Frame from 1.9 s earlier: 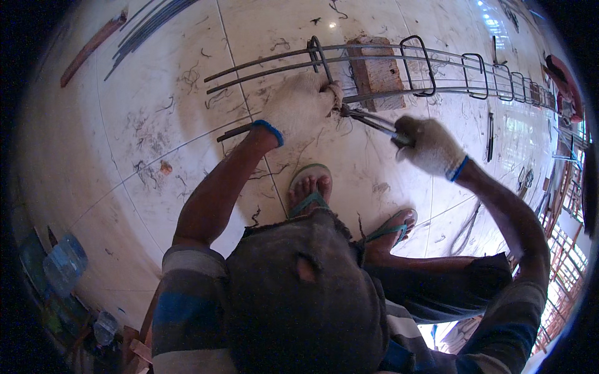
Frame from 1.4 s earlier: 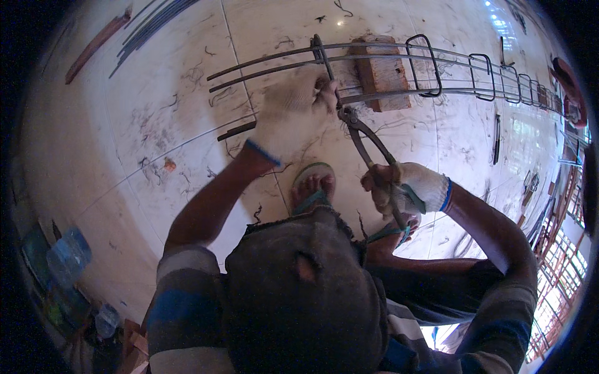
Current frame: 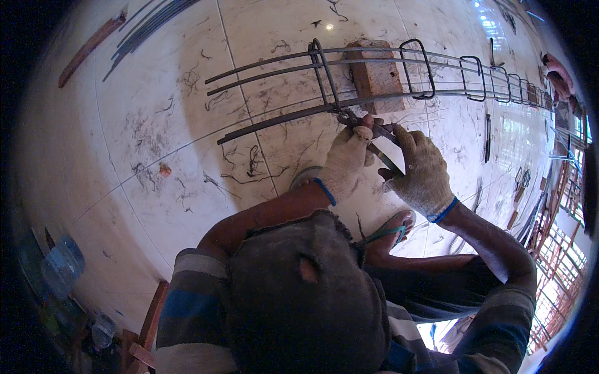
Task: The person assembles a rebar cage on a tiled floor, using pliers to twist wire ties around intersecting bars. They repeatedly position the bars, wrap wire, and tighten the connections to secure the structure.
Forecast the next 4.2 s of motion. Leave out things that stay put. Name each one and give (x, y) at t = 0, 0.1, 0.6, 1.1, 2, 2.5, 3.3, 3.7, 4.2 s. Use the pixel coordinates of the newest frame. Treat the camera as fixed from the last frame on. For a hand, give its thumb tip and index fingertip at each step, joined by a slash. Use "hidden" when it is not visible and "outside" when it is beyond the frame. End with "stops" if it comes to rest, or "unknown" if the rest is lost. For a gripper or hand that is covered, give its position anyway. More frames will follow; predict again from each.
steel pincer pliers: (376, 142) (377, 142) (378, 122) (379, 112) (377, 154) (375, 142) (381, 137) (359, 132) (359, 160)
left hand: (367, 118)/(374, 130) (369, 124)/(376, 128) (362, 136)/(358, 139) (342, 96)/(325, 104) (355, 132)/(354, 135) (356, 119)/(366, 122) (315, 117)/(320, 95) (336, 96)/(326, 96) (309, 59)/(315, 64)
right hand: (389, 172)/(396, 128) (391, 172)/(397, 127) (401, 138)/(406, 112) (407, 114)/(407, 102) (384, 156)/(373, 181) (388, 174)/(386, 149) (394, 162)/(383, 146) (378, 151)/(372, 131) (378, 169)/(376, 149)

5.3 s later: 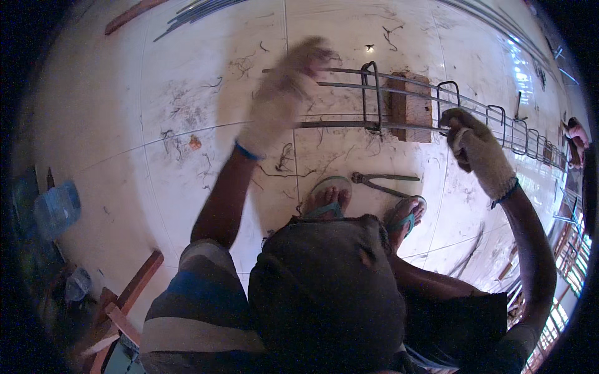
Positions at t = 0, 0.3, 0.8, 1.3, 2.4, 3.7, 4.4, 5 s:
long rebar cage: (447, 110) (449, 105) (443, 104) (444, 106) (448, 103) (449, 108) (448, 101) (462, 110)
left hand: (330, 79)/(326, 50) (302, 66)/(317, 47) (325, 72)/(330, 65) (347, 50)/(332, 71) (320, 69)/(325, 53) (350, 58)/(348, 67) (337, 54)/(333, 62) (381, 59)/(362, 53)
right hand: (446, 131)/(432, 124) (445, 87)/(434, 86) (376, 58)/(376, 55) (375, 68)/(372, 62) (395, 60)/(393, 55) (404, 61)/(401, 56) (389, 61)/(390, 54) (420, 66)/(414, 61)

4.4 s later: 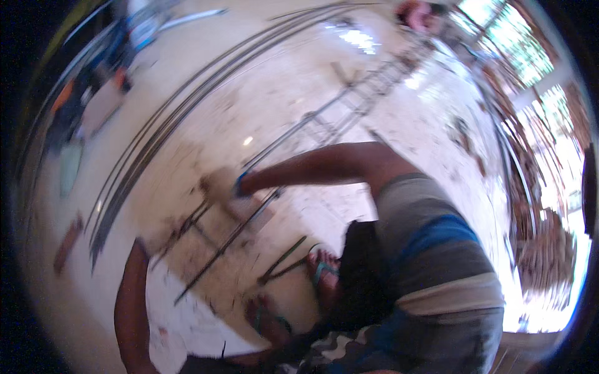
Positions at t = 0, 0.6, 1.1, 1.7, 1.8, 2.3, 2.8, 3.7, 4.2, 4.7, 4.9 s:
long rebar cage: (270, 173) (270, 181) (272, 179) (280, 169) (280, 168) (272, 176) (264, 180) stops
thin tie wire: hidden hidden hidden hidden hidden hidden (207, 212) (193, 220) (195, 219) stops
left hand: (181, 221)/(185, 225) (200, 203)/(194, 204) (191, 211)/(186, 228) (184, 212)/(180, 231) (185, 213)/(180, 230) (190, 209)/(186, 223) (181, 209)/(183, 224) (182, 214)/(187, 217) (184, 210)/(183, 207) stops
right hand: (213, 191)/(213, 181) (230, 174)/(225, 174) (216, 196)/(214, 186) (217, 191)/(218, 179) (218, 191)/(218, 179) (219, 181)/(218, 169) (228, 224)/(237, 223) (204, 226)/(211, 230) (205, 224)/(210, 230) (206, 225)/(209, 227) (211, 220)/(214, 217)

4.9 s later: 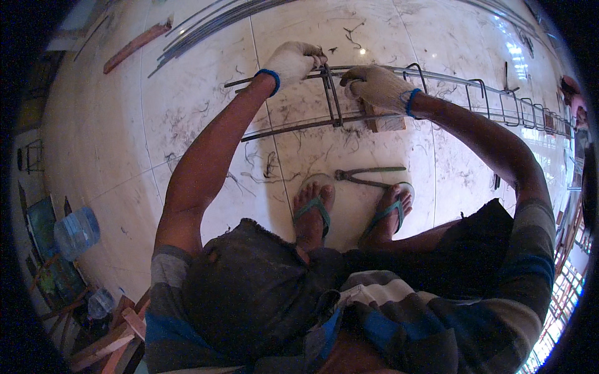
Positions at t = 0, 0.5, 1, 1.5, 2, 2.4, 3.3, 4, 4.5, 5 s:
right hand: (349, 86)/(349, 85) (358, 87)/(350, 79) (345, 105)/(333, 94) (339, 98)/(328, 99) (328, 95)/(333, 74) (320, 102)/(334, 103) (344, 56)/(345, 55) (354, 75)/(349, 71) (358, 92)/(356, 81) (348, 97)/(346, 87)

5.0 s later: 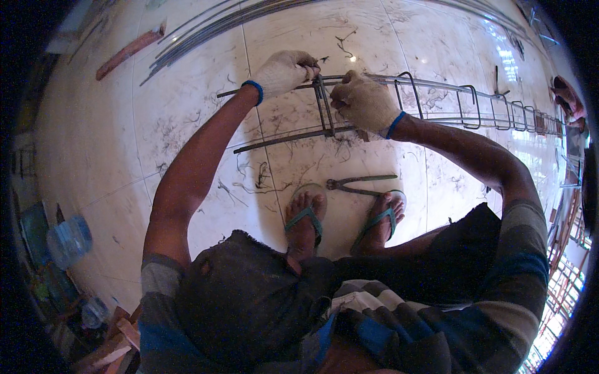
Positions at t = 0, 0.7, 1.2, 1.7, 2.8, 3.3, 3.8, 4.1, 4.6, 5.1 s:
steel pincer pliers: (360, 185) (360, 185) (360, 185) (360, 185) (360, 185) (360, 185) (360, 185) (360, 185) (345, 181) (353, 188)
long rebar cage: (409, 100) (411, 100) (409, 101) (409, 101) (409, 101) (411, 100) (407, 101) (437, 106) (472, 111) (460, 102)
thin tie wire: (324, 79) (319, 78) (314, 68) (311, 66) (316, 70) (317, 70) (307, 77) hidden hidden hidden
left hand: (310, 70)/(311, 69) (313, 67)/(311, 67) (317, 71)/(308, 66) (308, 64)/(301, 62) (301, 72)/(311, 63) (302, 67)/(304, 66) (307, 79)/(303, 75) (308, 73)/(300, 71) (284, 71)/(296, 70) (302, 74)/(306, 80)
right hand: (339, 105)/(337, 96) (343, 97)/(326, 85) (320, 58)/(317, 48) (321, 63)/(318, 62) (333, 56)/(328, 59) (337, 73)/(335, 67) (350, 117)/(350, 112) (373, 197)/(364, 171) (353, 186)/(349, 168) (371, 198)/(354, 184)

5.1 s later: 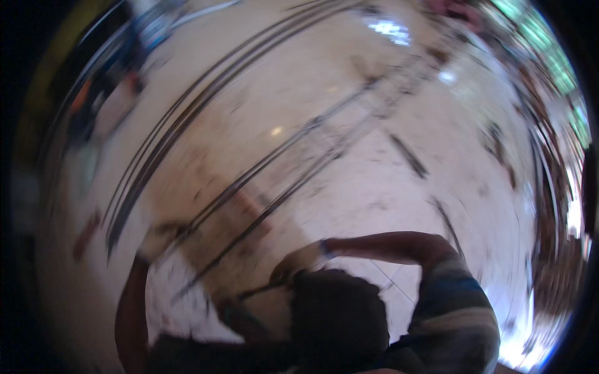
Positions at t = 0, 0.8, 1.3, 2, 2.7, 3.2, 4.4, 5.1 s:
steel pincer pliers: (266, 287) (186, 195) (178, 194) (193, 192) (195, 200) (204, 206) (202, 214) (178, 174)
long rebar cage: (314, 150) (264, 191) (272, 187) (281, 188) (277, 188) (275, 188) (262, 192) (270, 189)
thin tie wire: hidden (200, 217) (202, 213) (219, 207) (212, 206) (215, 201) (214, 207) hidden
left hand: (183, 223)/(192, 222) (198, 227)/(204, 224) (209, 224)/(209, 219) (214, 227)/(217, 222) (209, 229)/(215, 223) (210, 223)/(215, 220) (201, 226)/(196, 223) (202, 217)/(209, 212)
right hand: (292, 284)/(275, 279) (223, 164)/(187, 169) (203, 159)/(176, 176) (196, 166)/(190, 167) (215, 178)/(214, 165) (232, 194)/(233, 182) (227, 198)/(242, 209) (206, 177)/(219, 182)

